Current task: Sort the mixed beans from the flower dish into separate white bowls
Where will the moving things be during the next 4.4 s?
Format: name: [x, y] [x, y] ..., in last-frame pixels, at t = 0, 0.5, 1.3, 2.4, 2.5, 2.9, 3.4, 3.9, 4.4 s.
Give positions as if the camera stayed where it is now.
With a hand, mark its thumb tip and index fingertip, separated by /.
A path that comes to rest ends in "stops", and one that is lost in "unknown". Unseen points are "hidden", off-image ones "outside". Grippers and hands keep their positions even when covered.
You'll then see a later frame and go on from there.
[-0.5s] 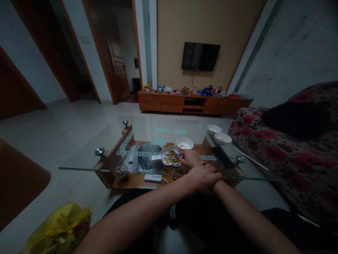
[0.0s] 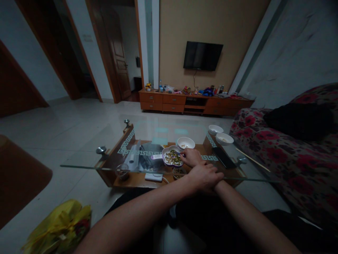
dark blue tweezers: hidden [184, 149] [178, 154] [178, 155] [178, 155] [178, 154] [187, 146] [182, 151] [182, 151]

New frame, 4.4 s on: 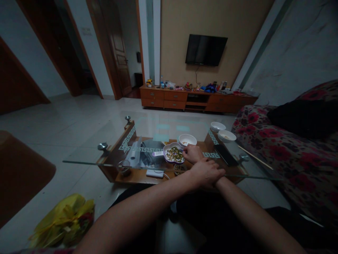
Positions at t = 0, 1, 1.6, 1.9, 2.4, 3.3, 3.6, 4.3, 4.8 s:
dark blue tweezers: [183, 147] [188, 143] [177, 152] [178, 152] [178, 152] [177, 153] [177, 153] [198, 137] hidden
left hand: [217, 184]/[220, 174] [223, 183]/[226, 177] [213, 185]/[216, 176] [212, 186]/[215, 176] [212, 184]/[215, 175] [211, 185]/[214, 175] [212, 185]/[215, 175] [224, 188]/[234, 177] [185, 205]/[193, 198]
right hand: [184, 151]/[184, 152] [188, 146]/[187, 146] [178, 153]/[178, 153] [178, 153]/[178, 153] [178, 153]/[178, 154] [177, 152]/[177, 153] [178, 152]/[178, 153] [202, 141]/[199, 140] [220, 150]/[225, 154]

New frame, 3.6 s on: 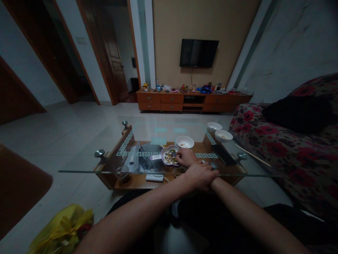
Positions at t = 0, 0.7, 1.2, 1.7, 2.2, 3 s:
dark blue tweezers: [176, 155] [196, 138] hidden hidden hidden hidden
left hand: [212, 187]/[214, 176] [224, 189]/[233, 177] [186, 209]/[194, 201] [169, 170]/[173, 166] [155, 157]/[157, 151] [158, 157]/[158, 153]
right hand: [177, 155]/[177, 155] [199, 142]/[197, 142] [218, 150]/[224, 154] [218, 148]/[226, 151] [185, 147]/[179, 144] [217, 154]/[225, 155]

